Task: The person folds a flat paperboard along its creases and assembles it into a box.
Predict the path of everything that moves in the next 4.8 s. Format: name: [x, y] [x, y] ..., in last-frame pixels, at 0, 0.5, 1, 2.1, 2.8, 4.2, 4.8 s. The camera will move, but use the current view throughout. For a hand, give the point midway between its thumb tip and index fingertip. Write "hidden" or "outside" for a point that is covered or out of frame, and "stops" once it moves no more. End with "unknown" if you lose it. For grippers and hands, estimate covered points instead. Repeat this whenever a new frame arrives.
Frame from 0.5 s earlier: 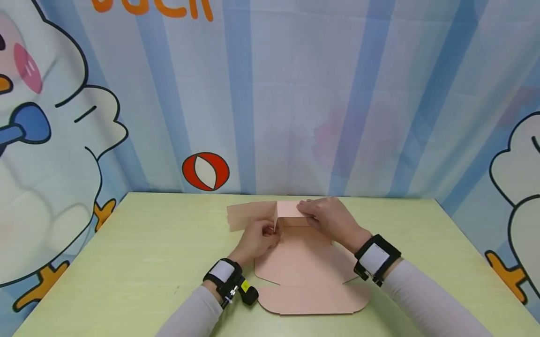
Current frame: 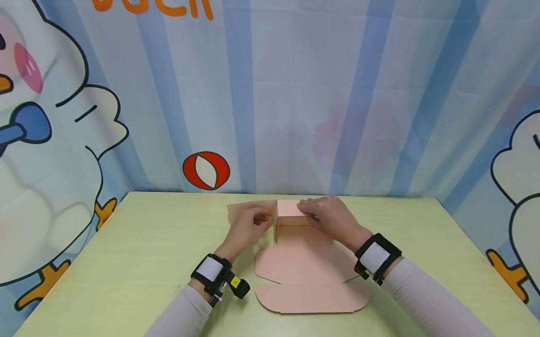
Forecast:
left hand: [272, 215] [264, 199] [253, 205] [264, 220] [275, 221] [281, 220] [281, 220]

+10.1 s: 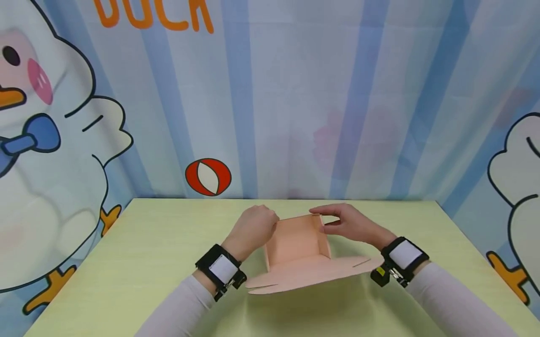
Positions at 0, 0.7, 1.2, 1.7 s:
pink paperboard box: [302, 255] [295, 239] [296, 243] [291, 242]
left hand: [273, 220] [258, 228] [282, 234] [289, 222]
right hand: [311, 217] [333, 210] [326, 202] [317, 201]

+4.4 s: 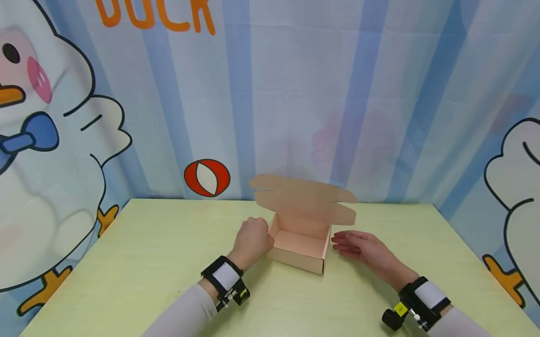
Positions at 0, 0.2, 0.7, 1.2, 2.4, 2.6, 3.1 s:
pink paperboard box: [301, 229] [302, 229] [301, 218] [297, 212] stops
left hand: [264, 233] [266, 234] [270, 231] [265, 223] [263, 188] [263, 195] [267, 198]
right hand: [334, 230] [328, 234] [319, 226] [324, 217] [326, 192] [325, 193] [321, 196]

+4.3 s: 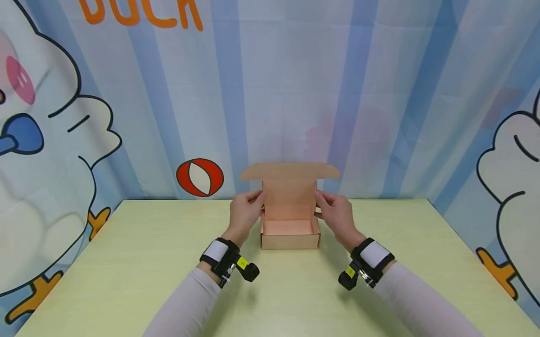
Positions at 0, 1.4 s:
pink paperboard box: [289, 210] [289, 221]
left hand: [266, 190] [264, 205]
right hand: [311, 190] [314, 205]

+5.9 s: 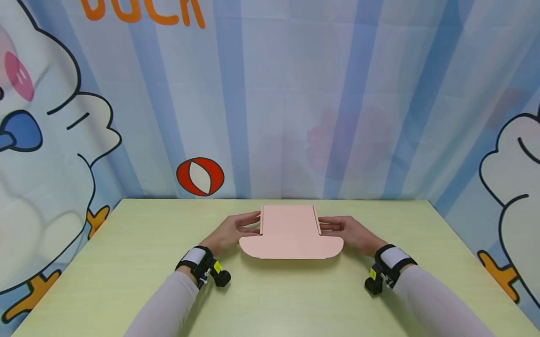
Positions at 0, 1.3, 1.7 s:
pink paperboard box: [290, 232] [290, 220] [288, 219]

